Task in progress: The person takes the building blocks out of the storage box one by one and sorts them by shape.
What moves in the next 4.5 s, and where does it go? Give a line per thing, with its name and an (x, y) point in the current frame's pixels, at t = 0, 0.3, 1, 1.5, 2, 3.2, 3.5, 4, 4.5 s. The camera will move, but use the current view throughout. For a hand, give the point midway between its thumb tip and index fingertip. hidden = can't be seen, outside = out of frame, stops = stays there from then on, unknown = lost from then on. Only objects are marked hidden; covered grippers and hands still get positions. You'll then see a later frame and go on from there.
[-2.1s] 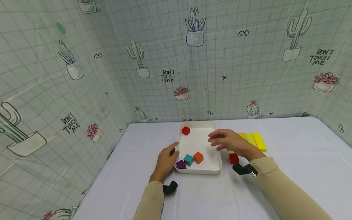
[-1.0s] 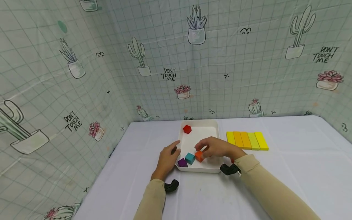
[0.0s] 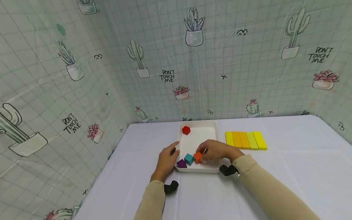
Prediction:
orange cube block: (198, 158) (199, 152) (208, 145) (222, 144) (234, 146) (244, 154) (243, 156) stops
right hand: (200, 157) (199, 151) (208, 142) (223, 141) (234, 142) (244, 152) (242, 154) stops

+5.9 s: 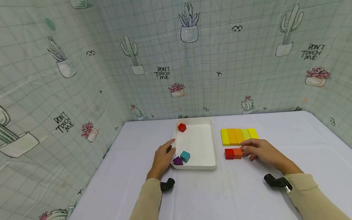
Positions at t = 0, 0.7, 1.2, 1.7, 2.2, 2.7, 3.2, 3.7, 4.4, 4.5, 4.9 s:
teal cube block: (185, 156) (185, 156) (185, 156) (185, 156) (185, 156) (185, 156) (185, 157) (186, 157) (194, 146) (195, 147) (200, 142)
right hand: (241, 146) (229, 135) (211, 135) (197, 140) (189, 150) (186, 154) (187, 155) (188, 155) (196, 145) (196, 145) (202, 140)

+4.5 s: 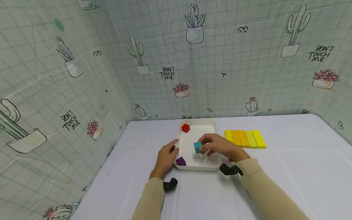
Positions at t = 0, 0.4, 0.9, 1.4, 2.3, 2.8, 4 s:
teal cube block: (198, 147) (204, 143) (216, 141) (228, 140) (243, 143) (249, 144) (251, 154)
right hand: (200, 145) (205, 141) (218, 139) (230, 138) (244, 140) (249, 142) (251, 152)

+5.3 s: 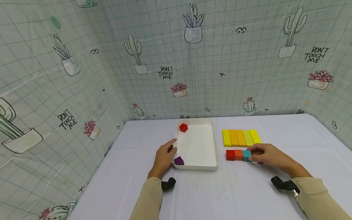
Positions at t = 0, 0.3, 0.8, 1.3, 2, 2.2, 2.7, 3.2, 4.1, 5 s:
purple cube block: (179, 161) (179, 161) (179, 161) (179, 161) (179, 161) (179, 161) (179, 161) (179, 161) (179, 160) (191, 145)
right hand: (247, 153) (247, 153) (249, 148) (222, 141) (197, 146) (194, 150) (186, 154) (183, 157) (182, 159) (193, 144)

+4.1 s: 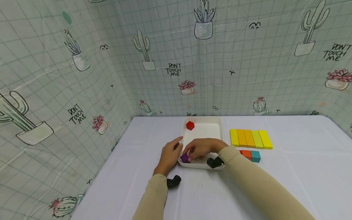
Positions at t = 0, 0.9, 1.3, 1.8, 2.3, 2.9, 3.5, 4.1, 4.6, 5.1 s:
purple cube block: (185, 158) (198, 144) (205, 142) (222, 141) (238, 140) (252, 140) (264, 146) (267, 150) (268, 153) (266, 156)
right hand: (188, 158) (200, 143) (207, 141) (223, 140) (239, 137) (254, 137) (265, 143) (268, 147) (268, 151) (267, 153)

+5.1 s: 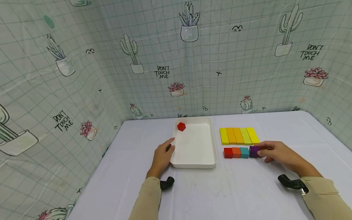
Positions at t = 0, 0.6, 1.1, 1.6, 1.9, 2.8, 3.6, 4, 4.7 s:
right hand: (255, 149) (254, 149) (254, 150) (254, 149) (250, 137) (215, 126) (195, 123) (192, 124) (186, 125)

